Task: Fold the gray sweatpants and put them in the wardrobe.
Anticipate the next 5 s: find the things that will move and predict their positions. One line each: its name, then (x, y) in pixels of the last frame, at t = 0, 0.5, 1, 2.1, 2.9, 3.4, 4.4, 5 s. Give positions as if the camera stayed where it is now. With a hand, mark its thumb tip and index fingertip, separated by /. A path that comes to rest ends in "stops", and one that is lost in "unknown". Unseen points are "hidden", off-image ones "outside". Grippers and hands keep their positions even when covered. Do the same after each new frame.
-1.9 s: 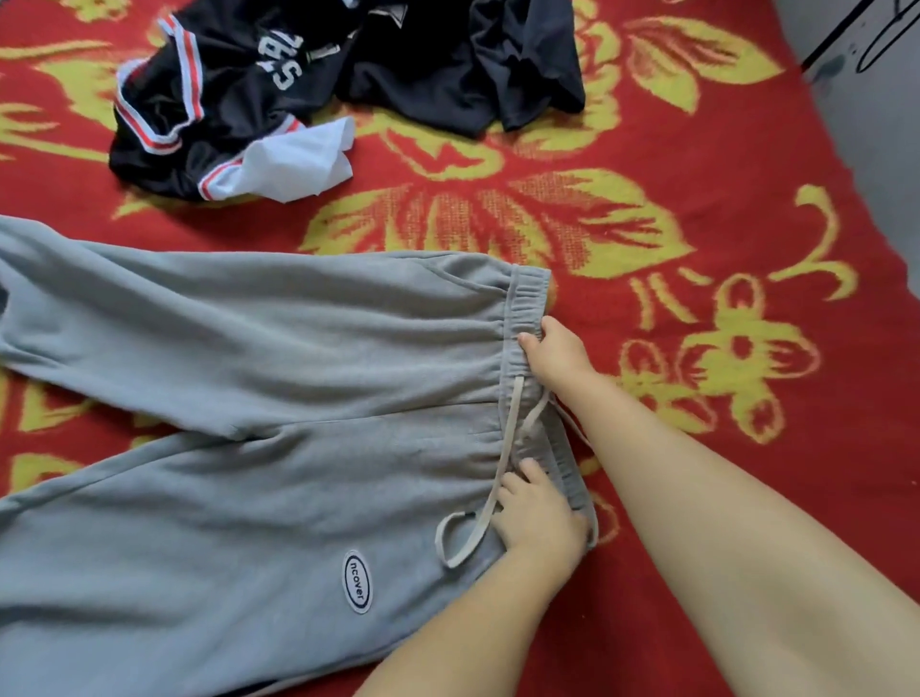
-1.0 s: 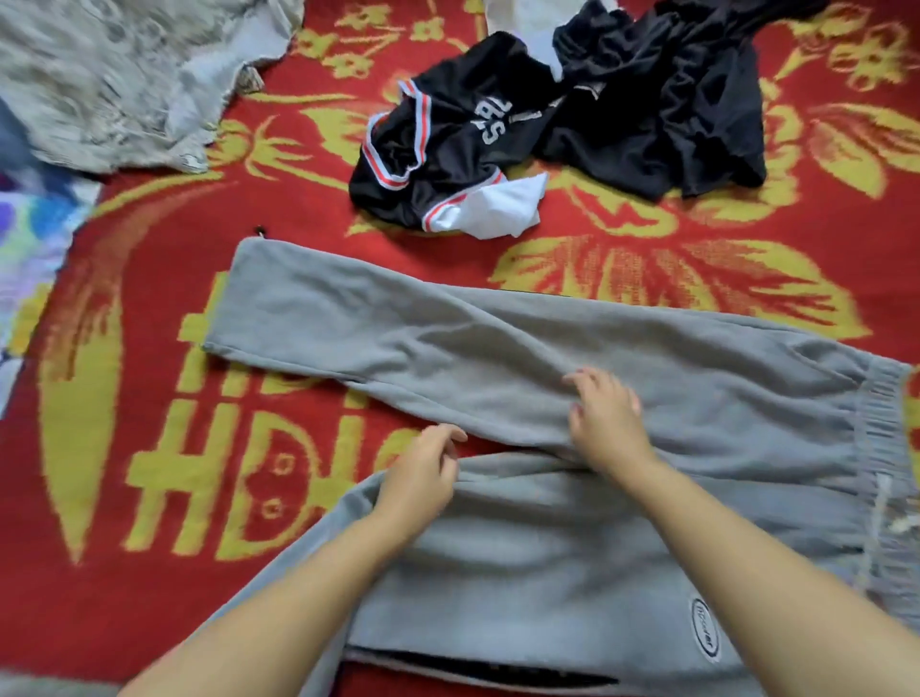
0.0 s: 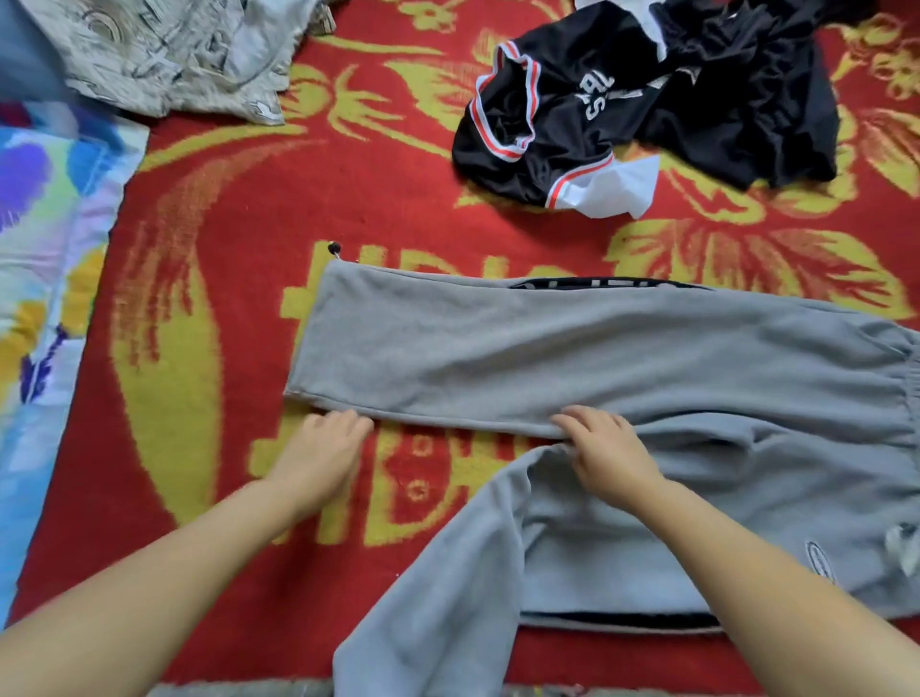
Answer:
gray sweatpants: (632, 417) (633, 447) (612, 456) (600, 437) (587, 443) (614, 430) (626, 542) (713, 526)
left hand: (352, 450)/(353, 448) outside/(477, 602) (357, 584)/(383, 562) (310, 472)/(282, 471) (376, 287)/(404, 259) (386, 300)/(362, 297) (648, 515)/(631, 517) (770, 572)/(797, 554)
right hand: (572, 451)/(554, 419) (532, 510)/(498, 475) (528, 509)/(503, 481) (498, 443)/(501, 427) (583, 304)/(569, 260) (630, 298)/(628, 283) (824, 477)/(771, 446) outside

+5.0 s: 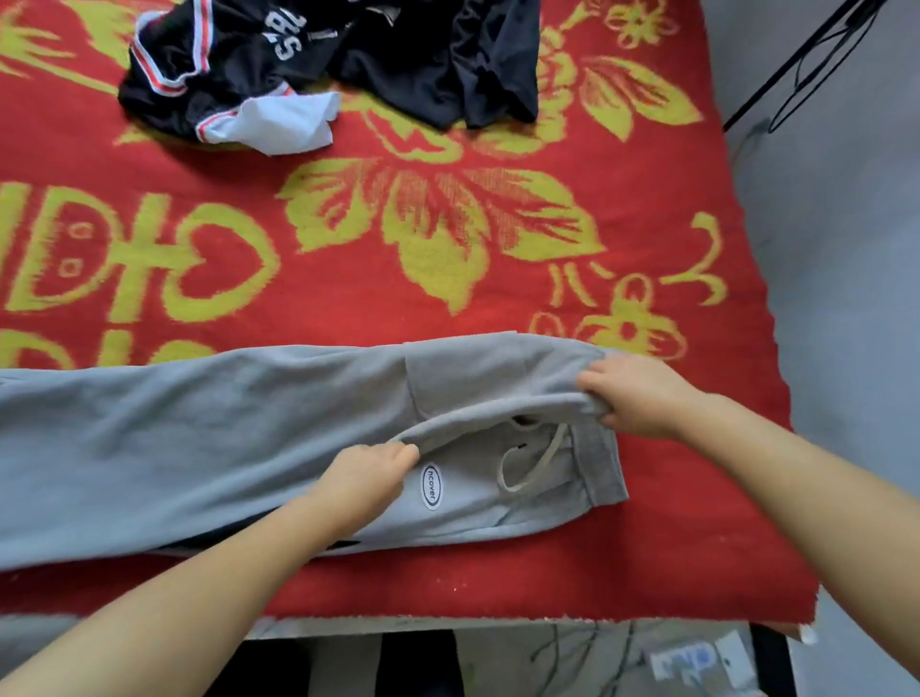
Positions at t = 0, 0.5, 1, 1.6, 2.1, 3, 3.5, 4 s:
gray sweatpants: (280, 438) (307, 445) (311, 450) (327, 448) (348, 443) (352, 454) (199, 467) (183, 467)
left hand: (377, 488)/(394, 468) (370, 511)/(374, 502) (445, 468)/(421, 417) (269, 527)/(257, 481) (206, 558)/(224, 552) (507, 443)/(491, 420) (291, 406)/(352, 408) (325, 451)/(298, 398)
right hand: (597, 410)/(590, 392) (627, 499)/(623, 482) (592, 443)/(607, 434) (625, 440)/(648, 391) (389, 533)/(365, 513) (636, 440)/(627, 432) (302, 439)/(327, 394) (449, 437)/(474, 409)

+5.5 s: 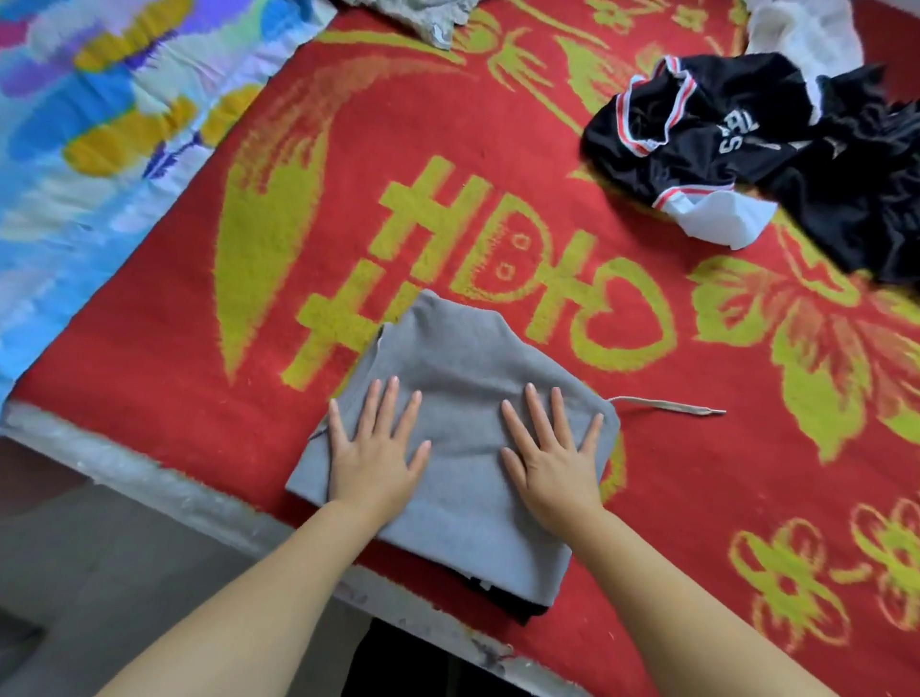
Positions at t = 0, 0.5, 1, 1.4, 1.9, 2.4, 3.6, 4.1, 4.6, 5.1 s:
gray sweatpants: (457, 438) (458, 429) (457, 436) (433, 434) (426, 486) outside hidden hidden outside outside
left hand: (422, 437)/(410, 387) (433, 457)/(421, 405) (473, 522)/(454, 458) (570, 556)/(516, 482) (423, 596)/(414, 511) unknown
right hand: (504, 445)/(510, 397) (464, 513)/(458, 459) (603, 522)/(537, 473) (562, 448)/(515, 429) (533, 457)/(467, 446) outside unknown

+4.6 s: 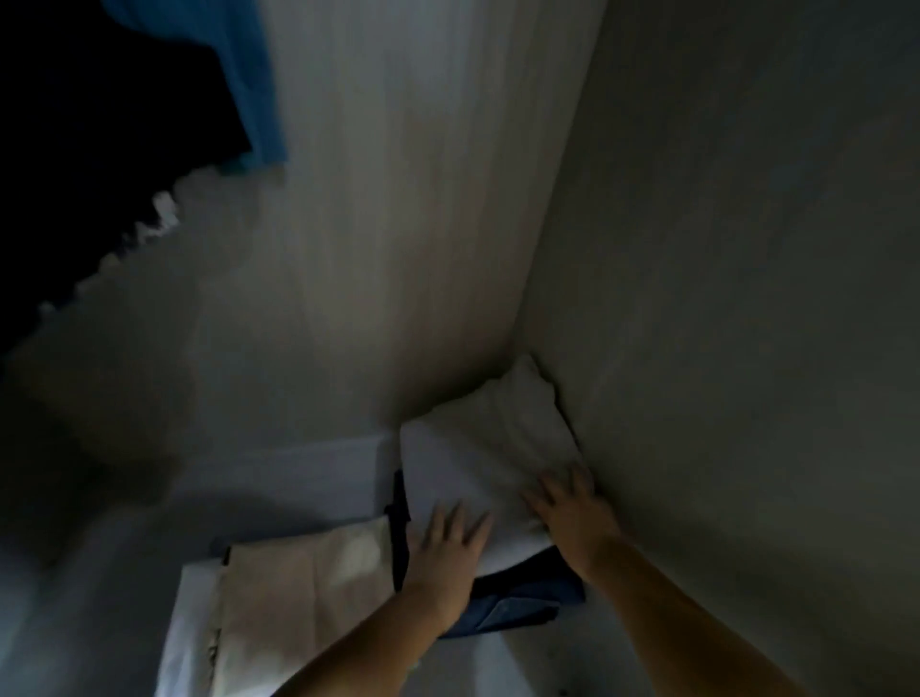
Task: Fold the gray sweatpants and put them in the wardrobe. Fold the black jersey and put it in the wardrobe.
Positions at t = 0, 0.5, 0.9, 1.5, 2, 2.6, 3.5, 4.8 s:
gray sweatpants: (486, 467) (488, 480) (496, 507) (496, 507) (496, 507) hidden hidden hidden
left hand: (454, 564)/(483, 503) (483, 604)/(498, 536) (535, 409)/(532, 370) unknown
right hand: (543, 531)/(522, 483) (557, 571)/(530, 505) (607, 405)/(593, 361) unknown

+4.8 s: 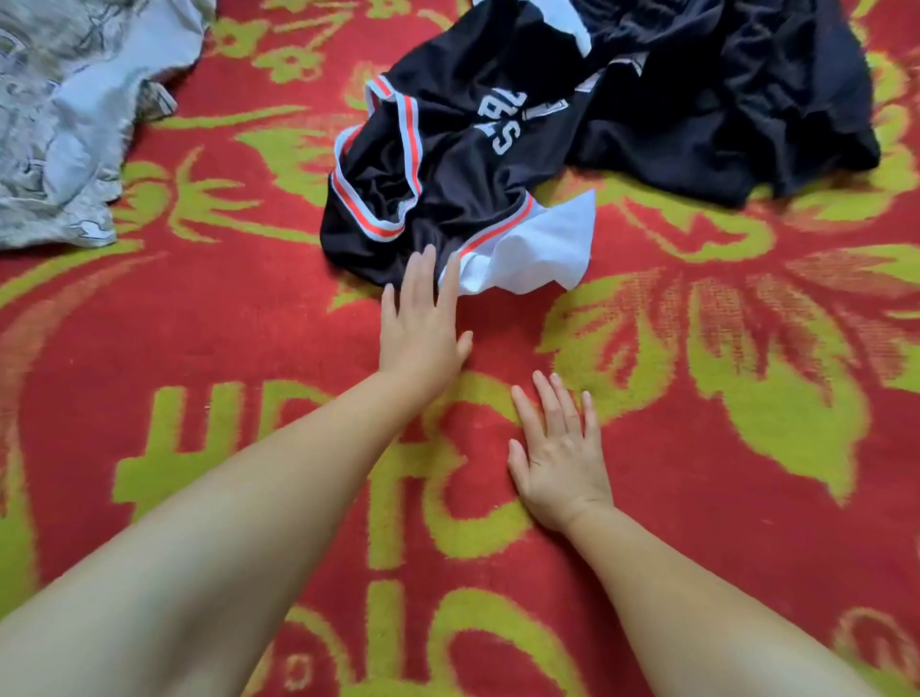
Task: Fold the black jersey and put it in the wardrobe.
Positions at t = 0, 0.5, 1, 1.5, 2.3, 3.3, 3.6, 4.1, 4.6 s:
black jersey with white sleeves: (467, 151) (492, 219) (528, 380) hidden hidden hidden hidden hidden hidden
left hand: (464, 329)/(449, 253) (379, 375)/(387, 377) outside unknown
right hand: (514, 441)/(520, 393) (520, 436)/(523, 401) outside/(334, 467) unknown

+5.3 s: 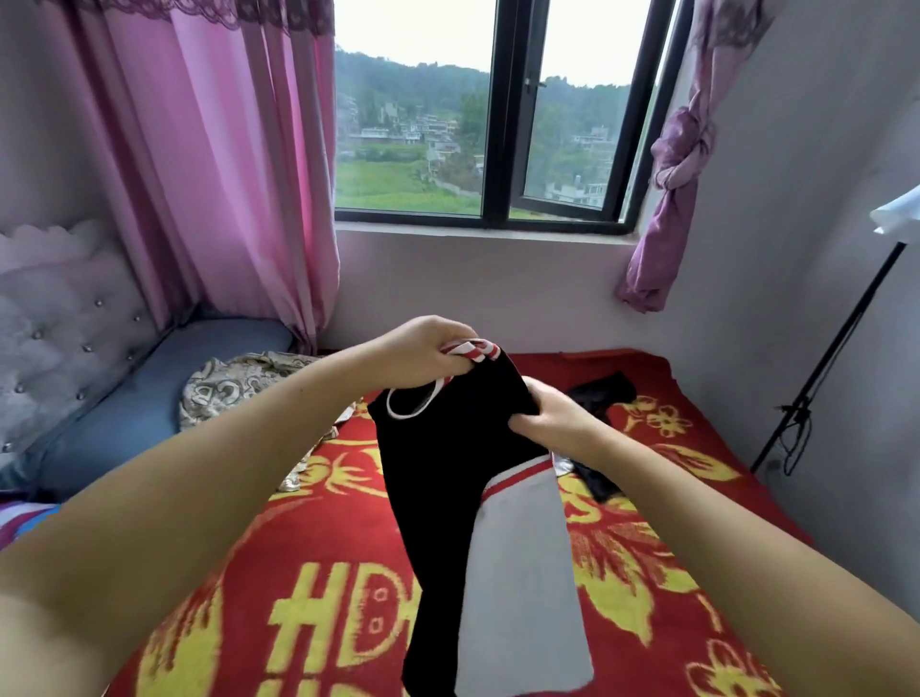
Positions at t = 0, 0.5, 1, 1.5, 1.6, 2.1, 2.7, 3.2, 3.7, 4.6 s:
black jersey with white sleeves: (460, 517) (411, 479) (411, 461) (402, 461) (400, 461) (438, 483) (459, 436) (440, 635) stops
left hand: (467, 365)/(475, 365) (454, 307)/(464, 312) (417, 278)/(430, 280) (438, 277)/(442, 283) (436, 286)/(438, 291) (380, 327)/(390, 333) (414, 426)/(438, 424) outside outside outside
right hand: (510, 420)/(492, 400) (489, 487)/(486, 465) (548, 419)/(545, 407) (490, 466)/(491, 472) (527, 459)/(533, 473) (596, 404)/(582, 391) (594, 409)/(579, 407) outside/(620, 693) (591, 660)/(601, 663) (477, 686)/(464, 663)

